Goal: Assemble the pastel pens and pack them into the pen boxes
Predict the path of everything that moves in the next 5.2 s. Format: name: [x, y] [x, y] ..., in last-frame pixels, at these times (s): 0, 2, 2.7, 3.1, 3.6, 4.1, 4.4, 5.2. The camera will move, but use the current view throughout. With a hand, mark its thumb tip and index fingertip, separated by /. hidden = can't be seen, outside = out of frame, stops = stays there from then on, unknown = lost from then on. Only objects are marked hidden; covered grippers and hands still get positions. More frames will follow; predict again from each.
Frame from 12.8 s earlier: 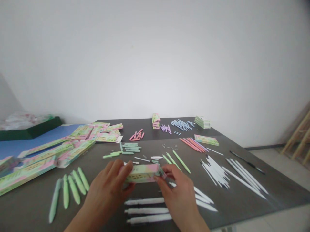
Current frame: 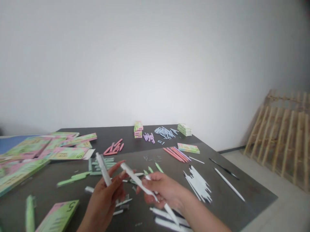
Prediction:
bunch of white pens: [105, 171] hidden [103, 180] [100, 179] [102, 179] [107, 181] stops
white pen: [230, 184] [215, 180] [152, 181] [152, 179] [153, 184] [151, 181] [149, 182] [150, 180]
right hand: [140, 181]/[138, 193] [194, 164]/[195, 170] [137, 169]/[142, 181] [136, 171]/[141, 183] [139, 170]/[142, 181] [135, 167]/[137, 181] [135, 165]/[136, 172] [135, 166]/[137, 169]

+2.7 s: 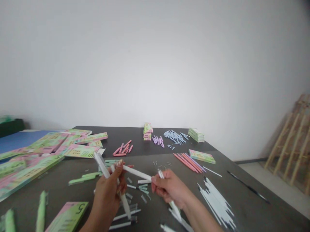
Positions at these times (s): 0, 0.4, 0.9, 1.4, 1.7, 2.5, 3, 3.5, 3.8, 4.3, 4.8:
bunch of white pens: [114, 185] [111, 184] [113, 185] [118, 186] [118, 188] [118, 188] [118, 188] [118, 188] [113, 185] [105, 180] [121, 172]
white pen: [138, 173] [136, 172] [138, 173] [136, 173] [135, 172] [137, 173] [138, 174] [137, 174] [147, 175] [159, 183] [162, 181]
white pen: [170, 196] [169, 193] [170, 201] [167, 195] [165, 197] [166, 193] [164, 195] [164, 200] [165, 178] [168, 178] [168, 177]
left hand: [128, 162]/[126, 169] [126, 160]/[119, 159] [129, 162]/[123, 160] [132, 164]/[130, 172] [134, 164]/[133, 169] [134, 164]/[132, 171] [135, 165]/[133, 172] [134, 165]/[129, 176] [130, 163]/[126, 174] [123, 165]/[118, 172] [132, 174]/[127, 179]
right hand: [149, 176]/[154, 192] [148, 179]/[153, 194] [151, 177]/[155, 192] [147, 175]/[149, 190] [148, 172]/[147, 179] [147, 172]/[148, 176] [146, 175]/[147, 180] [143, 179]/[145, 183] [149, 181]/[152, 181] [163, 186]/[161, 185] [168, 182]/[164, 182]

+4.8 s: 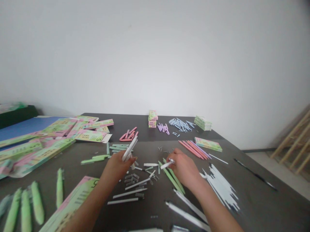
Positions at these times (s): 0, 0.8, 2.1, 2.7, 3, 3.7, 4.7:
bunch of white pens: [126, 155] [135, 157] [151, 173] [149, 166] [142, 181] [125, 168] [126, 168]
white pen: [167, 165] [163, 175] [167, 183] [164, 196] stops
white pen: [173, 162] [169, 170] [169, 175] [169, 167] [166, 174] [143, 158] [143, 159]
left hand: [136, 158]/[132, 162] [138, 159]/[136, 149] [153, 181]/[153, 176] [157, 172]/[154, 181] [159, 162]/[160, 173] [142, 151]/[139, 157] [142, 151]/[140, 158]
right hand: [172, 166]/[168, 166] [169, 177]/[166, 175] [169, 185]/[168, 184] [168, 178]/[161, 173] [168, 146]/[162, 153] [153, 156]/[155, 176] [151, 162]/[152, 162]

